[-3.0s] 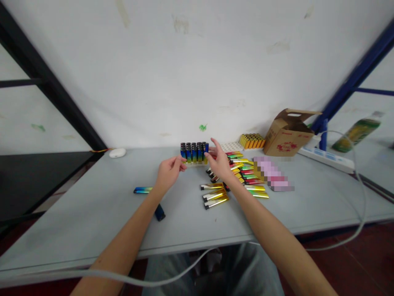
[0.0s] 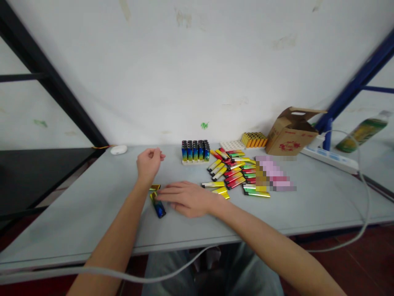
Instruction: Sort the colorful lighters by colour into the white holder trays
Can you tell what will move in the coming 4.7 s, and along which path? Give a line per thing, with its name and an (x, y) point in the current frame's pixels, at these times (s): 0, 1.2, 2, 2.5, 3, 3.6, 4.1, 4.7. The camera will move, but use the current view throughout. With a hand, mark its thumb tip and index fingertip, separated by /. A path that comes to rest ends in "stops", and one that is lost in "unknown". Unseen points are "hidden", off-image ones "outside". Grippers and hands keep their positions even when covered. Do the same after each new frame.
blue gradient lighter: (158, 206) (179, 185) (203, 156) (207, 156) (202, 158) (196, 159) (194, 162) (194, 162)
left hand: (159, 150)/(162, 154) (167, 153)/(169, 155) (170, 155)/(171, 159) (171, 156)/(173, 159) (173, 156)/(175, 160) (192, 158)/(191, 158) stops
right hand: (172, 206)/(156, 201) (179, 190)/(179, 182) (200, 149)/(194, 156) (211, 146)/(204, 159) (202, 149)/(197, 154) (192, 157)/(194, 158) (188, 162)/(190, 160) (189, 162)/(191, 159)

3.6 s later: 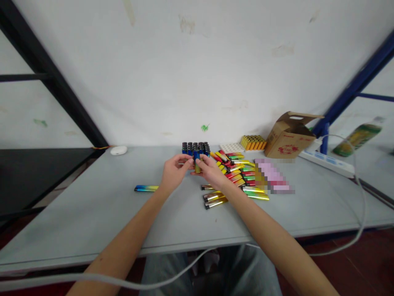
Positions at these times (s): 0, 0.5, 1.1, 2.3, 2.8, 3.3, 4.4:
blue gradient lighter: (197, 161) (194, 164) (195, 164) (202, 160) (206, 159) stops
left hand: (193, 160)/(192, 159) (191, 159)/(189, 159) (191, 159)/(190, 159) (180, 154)/(183, 157) (179, 156)/(183, 159) (182, 157)/(185, 160) (183, 157)/(186, 161)
right hand: (193, 159)/(195, 160) (189, 163)/(191, 161) (190, 164)/(192, 161) (197, 156)/(194, 156) (209, 147)/(204, 163) (210, 149)/(209, 164) (207, 152)/(206, 164)

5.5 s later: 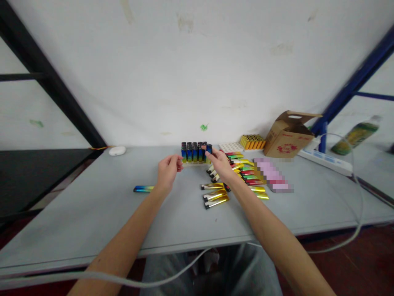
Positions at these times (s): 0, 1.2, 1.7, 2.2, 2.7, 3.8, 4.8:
blue gradient lighter: (209, 151) (207, 155) (191, 156) (188, 155) (184, 156) stops
blue gradient lighter: (145, 188) (145, 188) (145, 188) (145, 188) (145, 188) (186, 180) (203, 162)
left hand: (179, 156)/(182, 159) (179, 156)/(183, 160) (170, 157)/(175, 160) (169, 158)/(174, 161) (160, 153)/(166, 159) (171, 157)/(175, 161) (171, 157)/(176, 161)
right hand: (203, 153)/(202, 150) (204, 157)/(203, 153) (188, 159)/(186, 155) (186, 157)/(185, 153) (190, 159)/(184, 150) (189, 182)/(189, 179) (197, 155)/(197, 158)

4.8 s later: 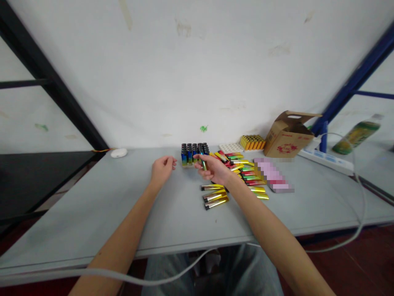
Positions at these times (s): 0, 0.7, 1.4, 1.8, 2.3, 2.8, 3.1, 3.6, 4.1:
blue gradient lighter: (203, 163) (202, 164) (221, 150) (210, 157) (206, 158) (211, 155) (209, 156) (209, 159) (205, 161)
right hand: (197, 156)/(197, 160) (197, 166)/(195, 164) (225, 138)/(223, 154) (211, 146)/(213, 162) (205, 149)/(202, 158) (209, 149)/(214, 162) (213, 145)/(211, 162) (209, 150)/(210, 164) (206, 150)/(206, 165)

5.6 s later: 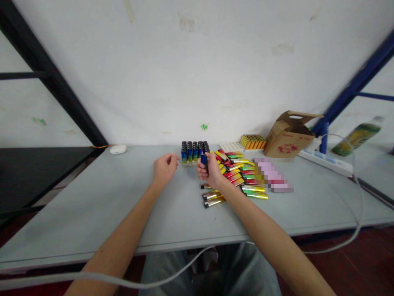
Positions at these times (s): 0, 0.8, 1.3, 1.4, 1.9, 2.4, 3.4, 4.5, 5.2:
blue gradient lighter: (204, 161) (205, 154) (203, 154) (201, 157) (197, 156) (193, 156) (189, 156) stops
left hand: (175, 157)/(179, 160) (175, 155)/(179, 160) (175, 156)/(179, 160) (175, 156)/(179, 160) (178, 158)/(180, 162) (181, 160)/(182, 164) (180, 161)/(182, 165) (183, 166)/(185, 161) (181, 165)/(184, 161)
right hand: (204, 153)/(205, 166) (202, 150)/(198, 151) (200, 157)/(197, 145) (197, 160)/(193, 151) (193, 158)/(190, 154) (193, 158)/(189, 153) (212, 154)/(207, 153) (211, 164)/(205, 154) (211, 166)/(206, 154)

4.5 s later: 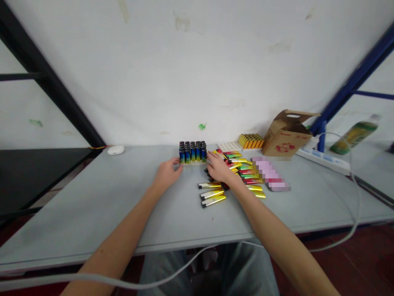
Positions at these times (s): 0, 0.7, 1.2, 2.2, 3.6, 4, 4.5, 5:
silver and gold lighter: hidden hidden hidden (214, 166) (211, 157) (210, 160) (212, 160) (208, 159)
right hand: (209, 164)/(203, 154) (209, 166)/(204, 154) (207, 169)/(201, 157) (212, 170)/(207, 169) (207, 150)/(203, 153) (210, 147)/(208, 163) (208, 150)/(211, 162) (209, 147)/(203, 155)

